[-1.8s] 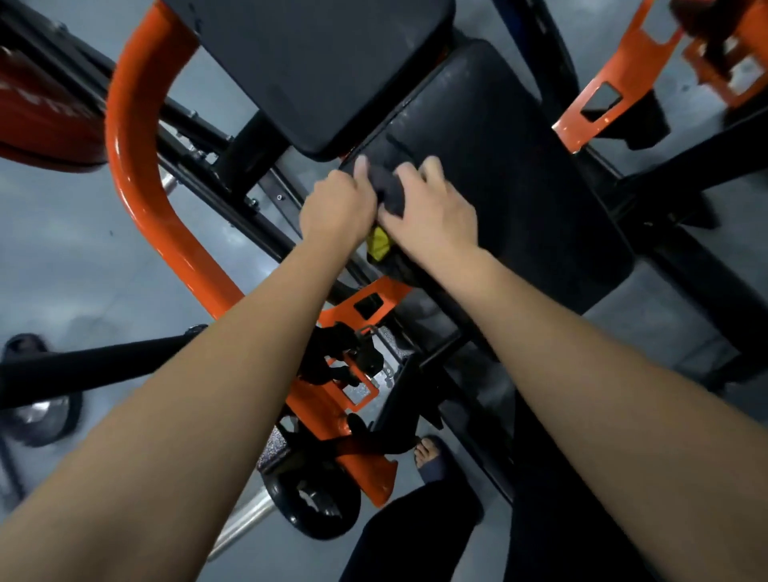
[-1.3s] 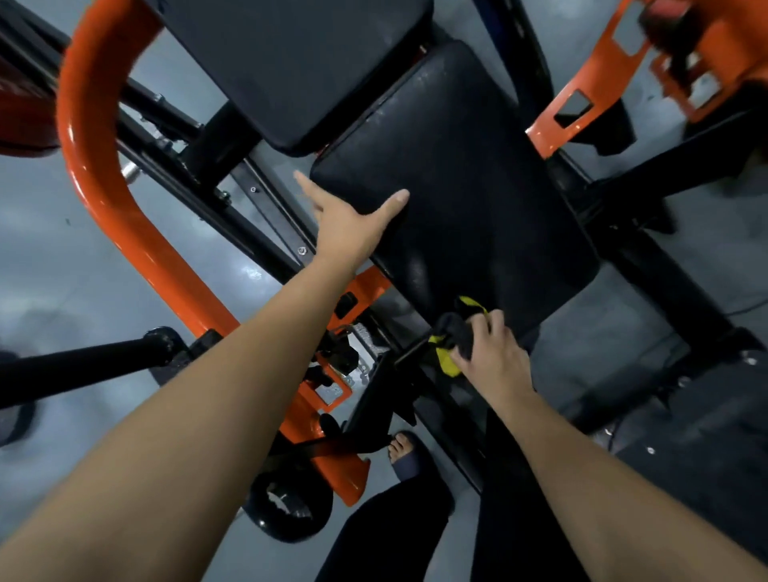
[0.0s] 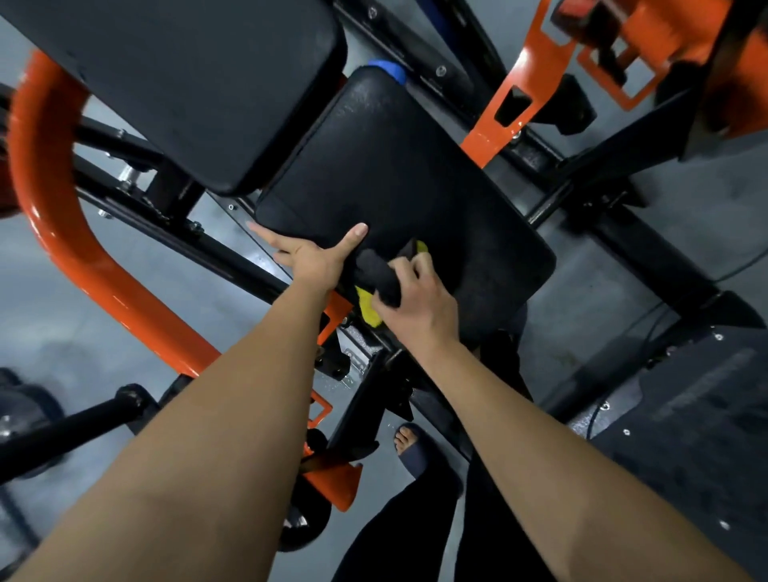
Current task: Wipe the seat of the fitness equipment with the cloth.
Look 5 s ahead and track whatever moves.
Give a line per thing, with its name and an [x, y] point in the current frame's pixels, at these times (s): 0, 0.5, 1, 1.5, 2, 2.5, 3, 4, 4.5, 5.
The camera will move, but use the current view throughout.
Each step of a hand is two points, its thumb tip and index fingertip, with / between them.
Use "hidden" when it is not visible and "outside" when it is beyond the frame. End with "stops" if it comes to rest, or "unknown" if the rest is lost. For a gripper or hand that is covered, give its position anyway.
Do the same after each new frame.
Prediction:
dark gray and yellow cloth: [384, 281] [412, 303] [286, 169] [347, 97] [342, 181] [348, 307] [425, 182] [401, 354] [507, 262] [529, 242]
left hand: [363, 222]/[256, 225] [364, 224]/[254, 224] [263, 266]/[277, 250] [280, 213]/[268, 217] [278, 236]/[299, 244] [305, 267]/[340, 274] [329, 251]/[333, 271] [334, 265]/[347, 272] [329, 262]/[323, 271] [332, 256]/[321, 267]
right hand: [375, 295]/[392, 273] [407, 315]/[423, 292] [272, 211]/[301, 175] [350, 98]/[376, 70] [345, 201]/[355, 169] [359, 331]/[358, 307] [414, 193]/[447, 183] [414, 381]/[422, 346] [508, 263]/[537, 266] [548, 238]/[559, 243]

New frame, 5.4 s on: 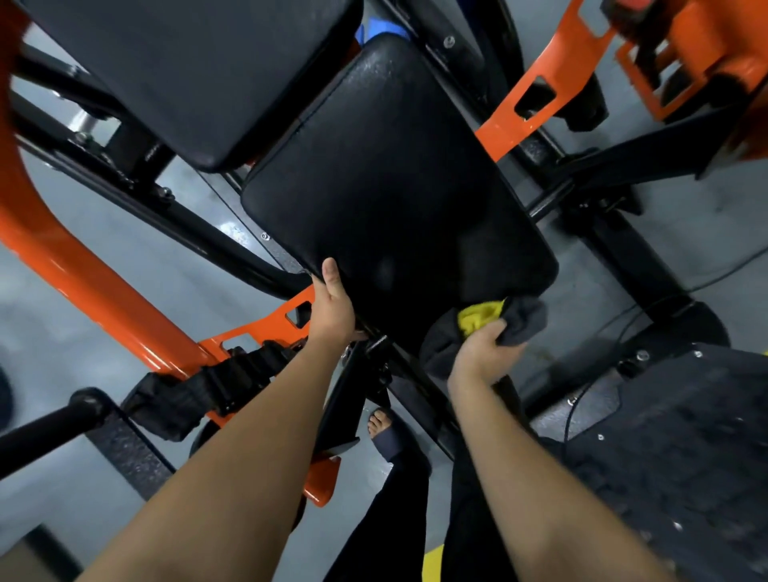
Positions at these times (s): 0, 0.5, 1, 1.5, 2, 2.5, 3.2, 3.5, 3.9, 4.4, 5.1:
dark gray and yellow cloth: [480, 326] [488, 233] [463, 297] [314, 152] outside [380, 111] [389, 64] [469, 164] [527, 211] [368, 59] [371, 57]
left hand: [329, 258]/[316, 264] [331, 259]/[318, 266] [246, 232]/[271, 239] [212, 212]/[252, 222] [232, 232]/[246, 242] [210, 209]/[248, 219] [214, 209]/[253, 219] [215, 208]/[249, 218] [215, 207]/[259, 213] [211, 209]/[253, 214] [238, 136]/[183, 116]
right hand: [496, 318]/[511, 331] [498, 220]/[534, 218] [455, 287]/[494, 283] [307, 188]/[328, 149] outside [378, 151]/[399, 142] [399, 59]/[409, 34] [498, 151]/[510, 134] [550, 164]/[547, 194] outside [360, 25]/[393, 47]

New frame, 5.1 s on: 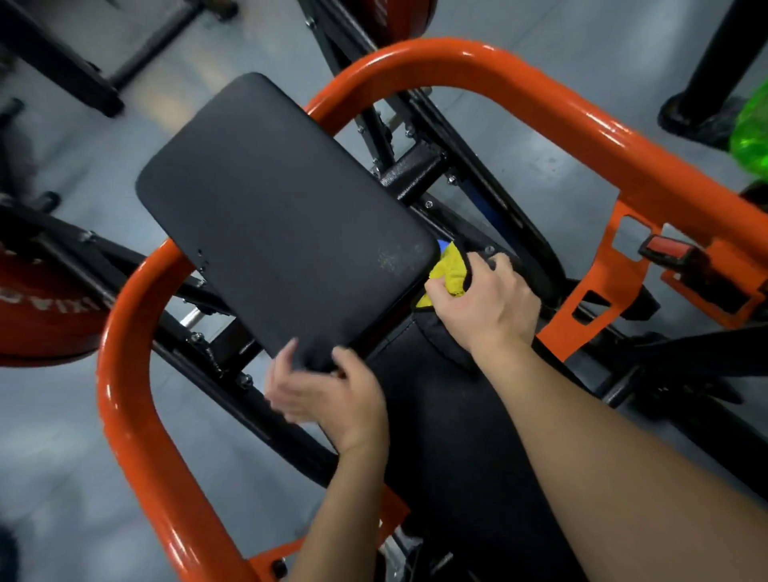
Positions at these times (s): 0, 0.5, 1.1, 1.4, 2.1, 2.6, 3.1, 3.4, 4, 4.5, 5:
dark gray and yellow cloth: [448, 294] [489, 292] [492, 299] [550, 345] [488, 297] [648, 442] [556, 364] [649, 455] [476, 302] [641, 449] [656, 516]
left hand: [337, 358]/[296, 345] [428, 285]/[388, 242] [424, 287]/[388, 241] [426, 285]/[387, 239] [426, 287]/[388, 239] [425, 288]/[389, 240] [425, 290]/[391, 242] [425, 289]/[391, 241] [423, 290]/[399, 243] [494, 328]/[475, 275] [582, 493]/[548, 352]
right hand: [440, 275]/[465, 285] [470, 248]/[481, 277] [451, 266]/[464, 286] [522, 324]/[526, 331] [456, 259]/[470, 275] [610, 403]/[619, 420] [540, 314]/[541, 334] [645, 410]/[647, 435] [463, 254]/[465, 261] [648, 409]/[637, 421] [676, 480]/[660, 493]

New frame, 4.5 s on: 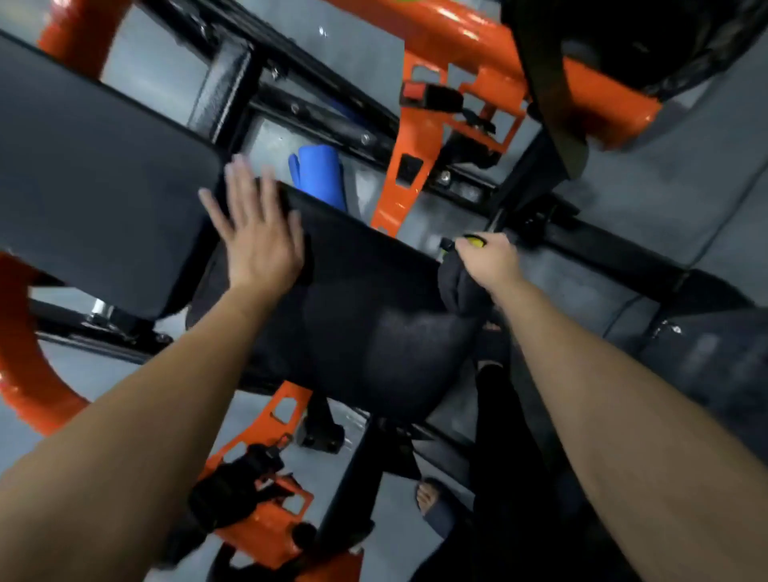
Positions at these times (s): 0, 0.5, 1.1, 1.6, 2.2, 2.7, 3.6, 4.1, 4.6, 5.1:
dark gray and yellow cloth: [462, 276] [487, 321] [437, 438] [482, 286] [435, 428] [493, 311] [462, 377] [444, 415] [494, 311] [437, 431]
left hand: [298, 216]/[264, 171] [412, 324]/[361, 222] [413, 323]/[365, 219] [415, 321]/[365, 218] [416, 322]/[365, 218] [416, 321]/[364, 218] [415, 320]/[364, 217] [412, 322]/[365, 218] [416, 320]/[365, 217] [413, 325]/[363, 217]
right hand: [460, 242]/[458, 255] [493, 290]/[493, 304] [441, 403]/[432, 412] [493, 258]/[486, 268] [448, 394]/[434, 403] [500, 274]/[495, 289] unknown

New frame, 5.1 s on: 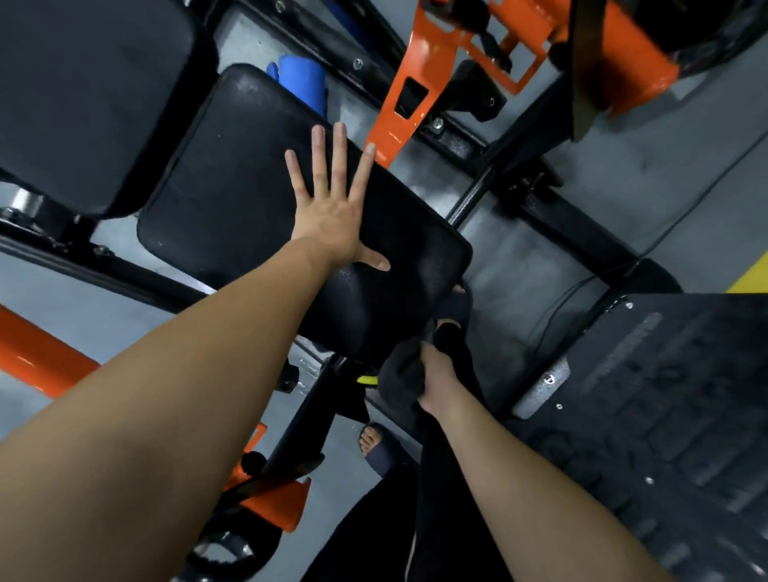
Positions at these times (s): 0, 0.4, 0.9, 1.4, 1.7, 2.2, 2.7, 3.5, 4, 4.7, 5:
dark gray and yellow cloth: [400, 374] [356, 334] outside outside [33, 295] [148, 280] [138, 263] [143, 269] [281, 343] [271, 330] [249, 319]
left hand: [393, 267]/[358, 140] [355, 249]/[334, 210] unknown
right hand: [417, 349]/[406, 351] [380, 281]/[367, 293] unknown

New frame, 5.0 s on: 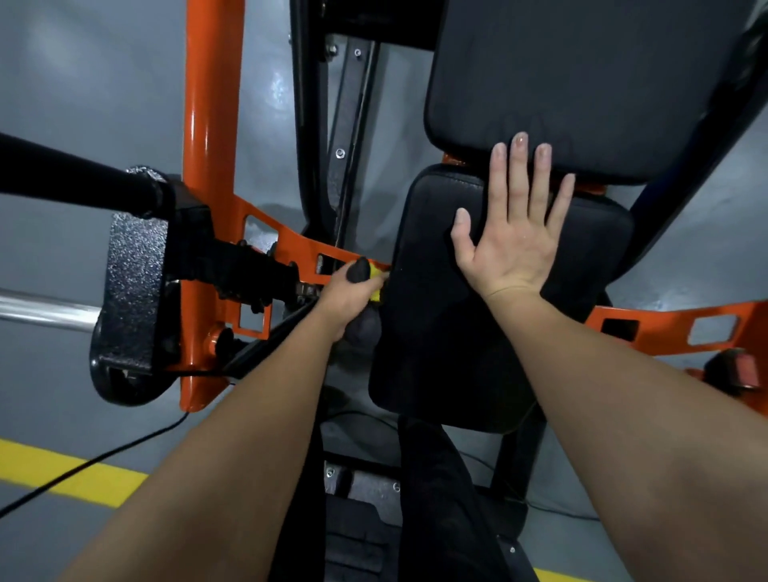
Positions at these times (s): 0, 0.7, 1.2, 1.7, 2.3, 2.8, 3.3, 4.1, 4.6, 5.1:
dark gray and yellow cloth: [368, 286] [367, 302] [400, 236] [381, 253] [376, 250] [360, 337] [376, 265] [397, 182] [396, 188] [442, 142]
left hand: [386, 271]/[383, 271] [376, 282]/[375, 286] [426, 234]/[393, 236] [393, 254]/[382, 256] [389, 239]/[384, 251] [372, 324]/[370, 340] [392, 243]/[382, 262] [409, 179]/[401, 195] [415, 169]/[407, 198] [481, 172]/[444, 156]
right hand: [471, 204]/[514, 146] [472, 207]/[515, 147] [476, 208]/[515, 150] [476, 207]/[517, 151] [453, 225]/[511, 187] [452, 226]/[510, 188] [451, 225]/[508, 186] [451, 228]/[504, 188] [452, 229]/[504, 188] [457, 231]/[504, 193]

